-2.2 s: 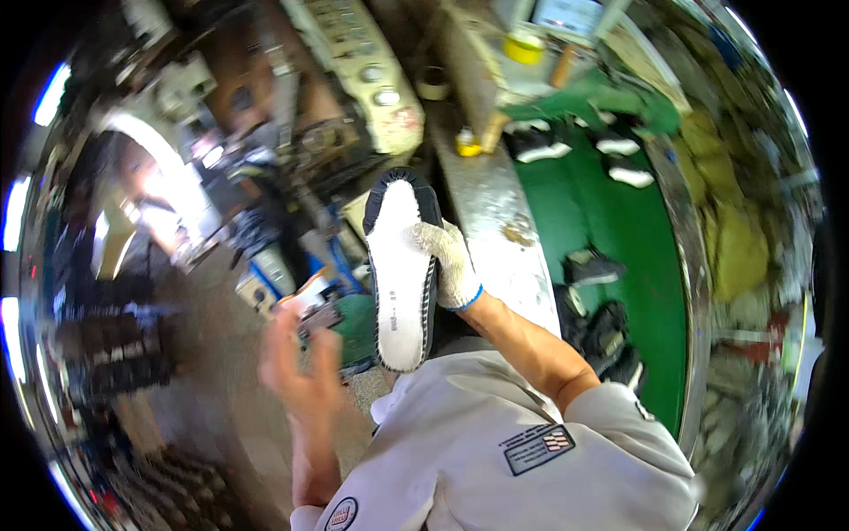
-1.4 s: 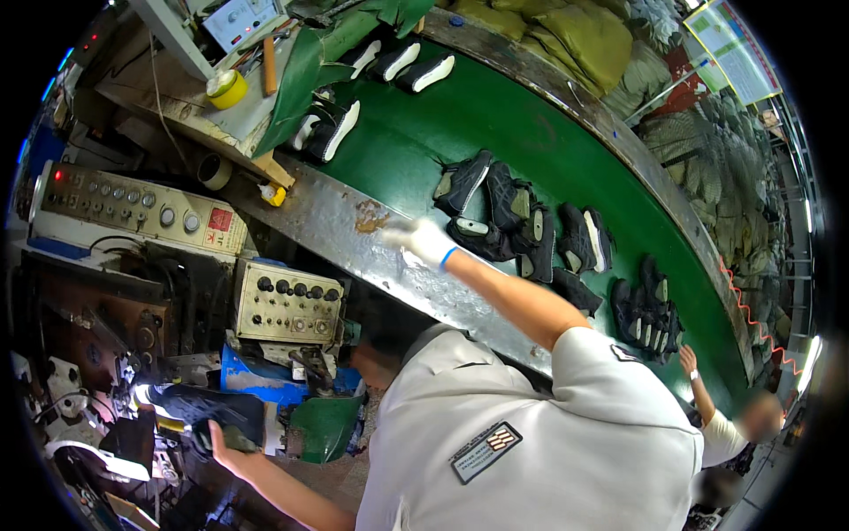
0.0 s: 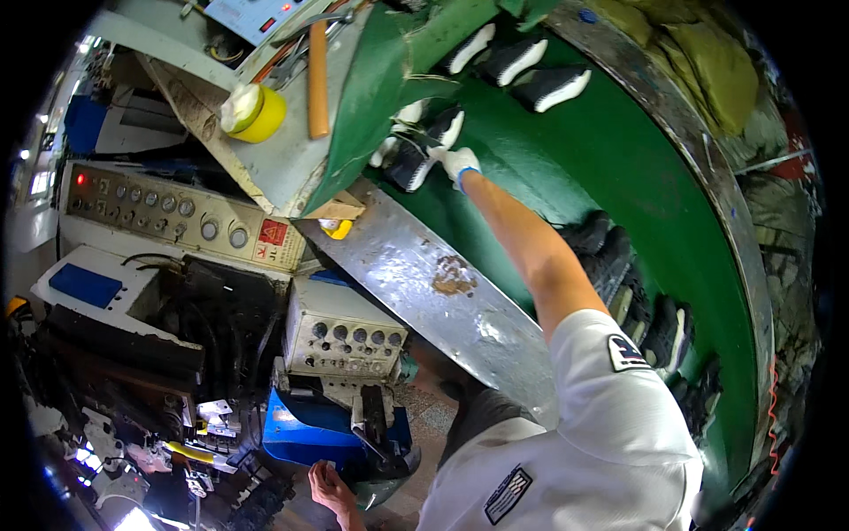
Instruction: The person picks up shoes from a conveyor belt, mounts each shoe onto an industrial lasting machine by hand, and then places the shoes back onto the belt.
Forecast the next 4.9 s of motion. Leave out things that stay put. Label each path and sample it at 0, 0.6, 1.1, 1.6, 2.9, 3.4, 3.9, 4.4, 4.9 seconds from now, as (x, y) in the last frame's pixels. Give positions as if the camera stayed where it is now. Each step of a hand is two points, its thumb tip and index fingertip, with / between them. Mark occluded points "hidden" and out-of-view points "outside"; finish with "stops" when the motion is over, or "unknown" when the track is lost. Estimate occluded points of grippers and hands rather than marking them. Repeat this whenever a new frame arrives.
black sneaker on a last: (424, 147) (405, 312) (288, 481) (244, 471) (249, 456) (255, 463) (253, 461) stops
black sneaker on a last: (550, 88) (550, 88) (550, 88) (550, 88) (550, 88) (550, 88) (550, 88) (559, 100) (383, 351)
left hand: (327, 468)/(325, 465) (324, 458)/(326, 456) (263, 450)/(268, 449) (234, 460)/(225, 451) (259, 447)/(263, 431) (261, 472)/(257, 465) (249, 463)/(265, 477) (247, 469)/(255, 473) (271, 470)/(272, 479)
right hand: (432, 149)/(455, 158) (439, 296)/(424, 289) (296, 452)/(292, 442) (244, 447)/(240, 436) (247, 429)/(253, 431) (434, 307)/(434, 303) (549, 148)/(551, 158) (551, 103)/(563, 111) (406, 321)/(379, 322)

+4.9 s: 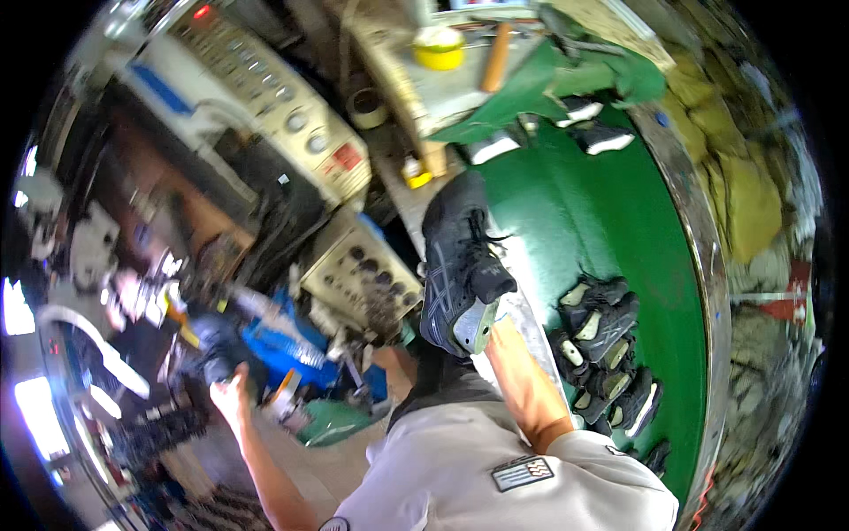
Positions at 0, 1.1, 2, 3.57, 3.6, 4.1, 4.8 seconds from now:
black sneaker on a last: (223, 350) hidden hidden (314, 399) (310, 407) (320, 401) (606, 316)
black sneaker on a last: (463, 263) (231, 342) (240, 335) (264, 318) (264, 318) (247, 332) (222, 352)
left hand: (241, 373)/(237, 384) (207, 350)/(207, 340) (220, 344)/(240, 335) (307, 397)/(305, 398) (299, 406)/(299, 405) (239, 411)/(246, 407) (219, 355)/(224, 356)
right hand: (479, 254)/(452, 248) (232, 317)/(230, 307) (242, 311)/(242, 322) (386, 315)/(382, 310) (377, 322)/(372, 315) (299, 386)/(293, 374) (633, 339)/(643, 348)

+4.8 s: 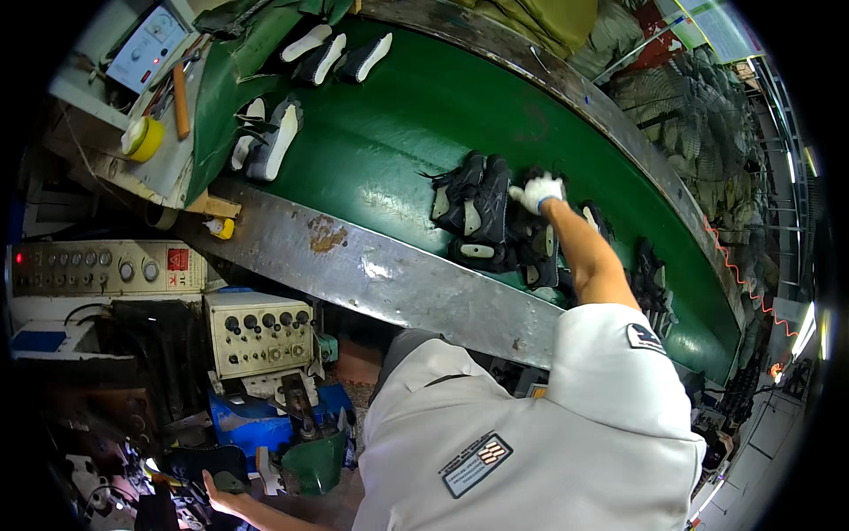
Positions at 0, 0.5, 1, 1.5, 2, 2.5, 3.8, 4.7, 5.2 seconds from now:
black sneaker on a last: (206, 467) (323, 298) (429, 172) (437, 185) stops
black sneaker on a last: (363, 58) (363, 58) (363, 58) (363, 58) (359, 97) (247, 365) (198, 463) stops
left hand: (203, 470)/(209, 469) (289, 334)/(324, 290) (260, 421)/(250, 423) (270, 428)/(264, 431) (274, 428)/(271, 437) (205, 385)/(209, 371) (199, 469)/(201, 449) (214, 478)/(219, 458) (217, 462)/(223, 471)
right hand: (513, 187)/(533, 186) (364, 211)/(324, 224) (402, 163)/(431, 143) (372, 79)/(391, 85) (368, 98)/(363, 97) (256, 337)/(249, 345) (193, 439)/(192, 433) (204, 395)/(208, 389) (353, 238)/(355, 242)

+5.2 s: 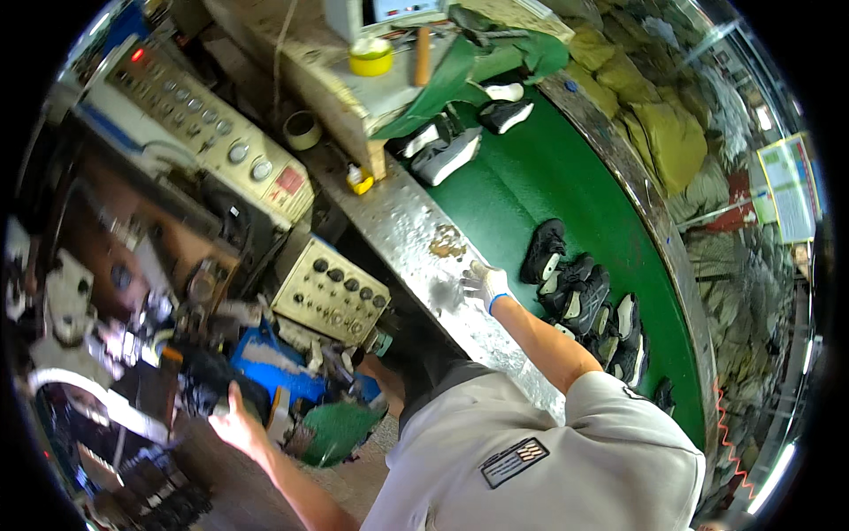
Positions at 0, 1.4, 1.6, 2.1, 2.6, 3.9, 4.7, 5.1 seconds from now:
black sneaker on a last: (219, 385) (212, 408) (281, 385) hidden hidden (345, 430) (281, 474) (389, 346)
black sneaker on a last: (505, 114) (491, 210) (422, 268) (261, 391) (212, 377) (219, 386) stops
left hand: (232, 385)/(227, 398) (241, 419)/(236, 423) (262, 428)/(260, 423) (219, 376)/(224, 377) (188, 378)/(178, 368) (317, 404)/(292, 402) (289, 504)/(284, 474) (244, 444)/(241, 439)
right hand: (473, 261)/(469, 265) (516, 220)/(486, 217) (439, 250)/(406, 266) (266, 363)/(259, 348) (218, 349)/(216, 333) (323, 301)/(303, 297) (317, 381)/(301, 368) (386, 299)/(373, 300)

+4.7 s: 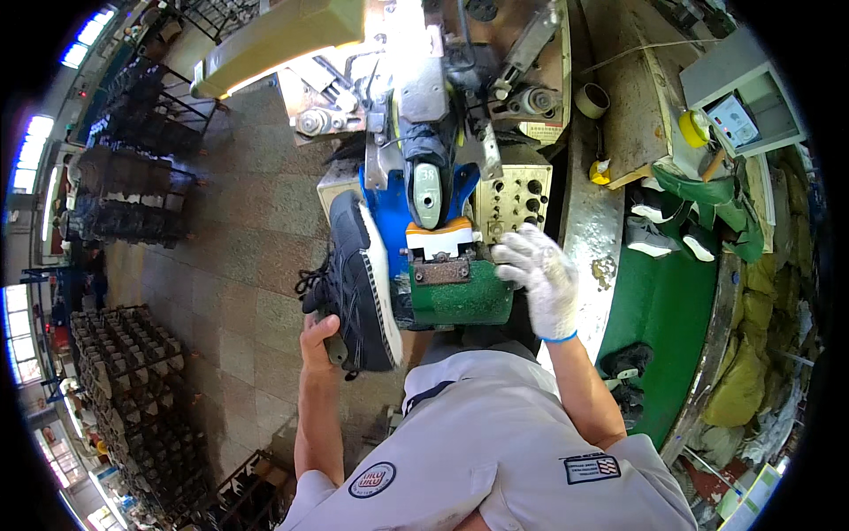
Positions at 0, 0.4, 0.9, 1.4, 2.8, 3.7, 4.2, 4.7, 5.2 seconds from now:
black sneaker on a last: (358, 283) (568, 283) (649, 367) (649, 367) hidden hidden hidden hidden hidden
black sneaker on a last: (426, 173) (426, 173) (427, 159) (583, 282) (626, 374) stops
black sneaker on a last: (653, 204) (653, 204) (653, 204) (653, 204) (637, 208) (646, 269) (502, 234) (442, 176) (424, 144)
left hand: (344, 317)/(362, 286) (393, 222)/(388, 215) (405, 150)/(387, 164) (595, 279)/(597, 289) (469, 260)/(462, 251) (498, 240)/(490, 238) (467, 175)/(454, 148) (398, 147)/(391, 137) (396, 140)/(423, 145)
right hand: (558, 248)/(525, 226) (610, 254)/(592, 245) (672, 364)/(667, 377) (655, 292)/(625, 265) (648, 202)/(649, 217) (643, 264)/(634, 249) (525, 220)/(509, 212) (476, 160)/(459, 152) (452, 126)/(442, 127)

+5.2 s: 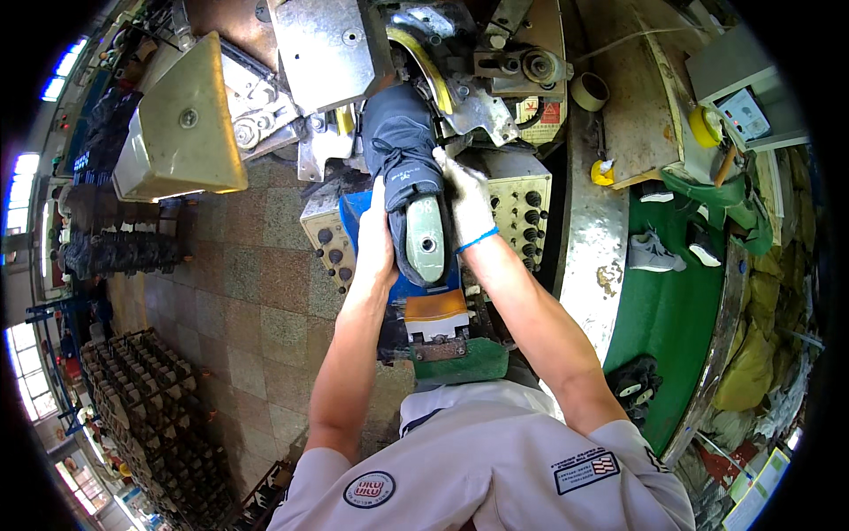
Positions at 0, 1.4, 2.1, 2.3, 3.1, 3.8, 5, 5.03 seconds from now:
black sneaker on a last: (409, 183) (417, 190) (409, 183) (410, 183) (410, 180) (432, 211) (411, 176) (411, 179)
gray sneaker on a last: (655, 254) (655, 254) (655, 254) (655, 254) (655, 254) (655, 254) (549, 275) (540, 277)
left hand: (376, 181)/(408, 180) (386, 198)/(411, 191) (373, 179)/(409, 187) (375, 179)/(410, 187) (376, 190)/(401, 189) (399, 199)/(362, 184) (440, 216)/(391, 188) (438, 216)/(389, 187)
right hand: (440, 155)/(429, 154) (442, 167)/(436, 196) (445, 171)/(422, 177) (446, 168)/(422, 185) (461, 169)/(449, 198) (640, 288)/(630, 297) (587, 271)/(552, 244) (579, 268)/(546, 240)

